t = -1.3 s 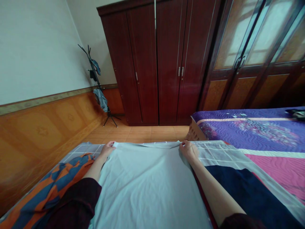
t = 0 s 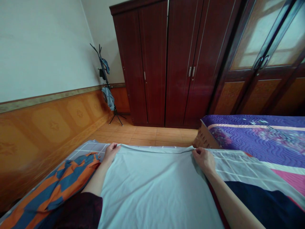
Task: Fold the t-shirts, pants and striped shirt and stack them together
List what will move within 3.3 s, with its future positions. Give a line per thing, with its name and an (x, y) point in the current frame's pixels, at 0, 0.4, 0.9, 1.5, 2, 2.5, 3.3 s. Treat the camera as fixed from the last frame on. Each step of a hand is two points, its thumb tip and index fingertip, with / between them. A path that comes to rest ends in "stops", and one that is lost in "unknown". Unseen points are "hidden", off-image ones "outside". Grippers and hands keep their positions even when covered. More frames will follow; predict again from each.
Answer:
white t-shirt with black label: (157, 198) (158, 199) (158, 200) (157, 205) (155, 215) (148, 224) outside
left hand: (122, 145)/(120, 146) (127, 147)/(126, 149) (133, 153)/(134, 146) (132, 175)/(132, 160) outside outside outside
right hand: (195, 151)/(194, 153) (192, 151)/(193, 153) (182, 154)/(181, 151) (179, 156)/(181, 148) (173, 162)/(176, 150) (173, 161)/(176, 149) (170, 219)/(164, 190)

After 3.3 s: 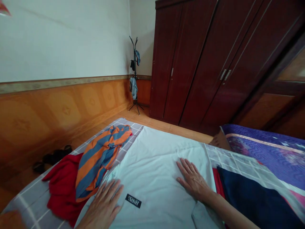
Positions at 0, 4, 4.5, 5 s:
white t-shirt with black label: (160, 181) (159, 203) (158, 208) (159, 215)
left hand: (120, 204)/(125, 188) (87, 203)/(85, 199) (77, 207)/(78, 201) unknown

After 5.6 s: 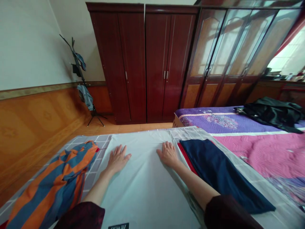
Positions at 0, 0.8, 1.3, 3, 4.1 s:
white t-shirt with black label: (145, 188) (141, 171) (141, 170) (145, 171) (144, 176)
left hand: (129, 154)/(126, 146) (125, 139)/(123, 133) (128, 140)/(127, 135) (127, 140)/(125, 135) (128, 140)/(124, 135)
right hand: (156, 151)/(160, 144) (153, 139)/(156, 133) (153, 140)/(155, 134) (159, 140)/(162, 134) (160, 139)/(165, 134)

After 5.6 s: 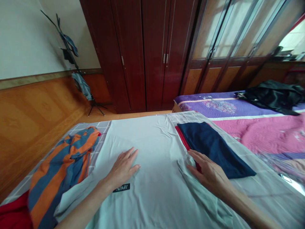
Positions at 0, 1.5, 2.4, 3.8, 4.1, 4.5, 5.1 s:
white t-shirt with black label: (145, 172) (138, 166) (137, 167) (135, 165) (134, 165) (135, 166) (136, 163)
left hand: (138, 165)/(138, 151) (174, 171)/(179, 161) (171, 156)/(172, 151) (165, 164)/(169, 153) (162, 160)/(167, 151) (170, 167)/(174, 157) (181, 182)/(182, 168)
right hand: (188, 165)/(186, 153) (199, 190)/(200, 189) (177, 195)/(173, 179) outside outside (188, 189)/(182, 174) (186, 163)/(182, 155)

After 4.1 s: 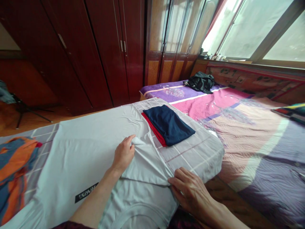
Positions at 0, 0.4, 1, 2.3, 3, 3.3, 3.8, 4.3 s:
white t-shirt with black label: (101, 160) (102, 161) (104, 158) (113, 157) (117, 153) (120, 150) stops
left hand: (131, 145)/(135, 135) (139, 148)/(142, 138) (150, 156)/(150, 145) outside/(4, 179) outside outside outside unknown
right hand: (174, 185)/(172, 190) (155, 158)/(149, 149) (153, 140)/(149, 134) outside/(84, 218) outside outside outside outside

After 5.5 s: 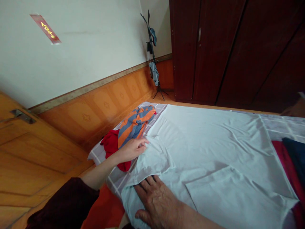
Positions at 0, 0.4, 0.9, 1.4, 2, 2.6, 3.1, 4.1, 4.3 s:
white t-shirt with black label: (198, 165) (199, 164) (198, 162) (200, 163) (200, 161) (201, 159) (201, 158) (196, 162) (193, 165)
left hand: (146, 147)/(150, 144) (129, 186)/(135, 180) (125, 183)/(129, 184) (149, 138)/(152, 138) (151, 141)/(152, 139) (154, 140)/(153, 140) (154, 140)/(154, 139) (138, 176)/(144, 162) (133, 215)/(143, 185)
right hand: (132, 219)/(135, 191) (154, 194)/(153, 177) (168, 168)/(165, 171) (165, 177)/(161, 179) (170, 176)/(165, 176) (167, 166)/(167, 166) (175, 162)/(173, 164) (171, 165)/(172, 164) (172, 175)/(172, 171)

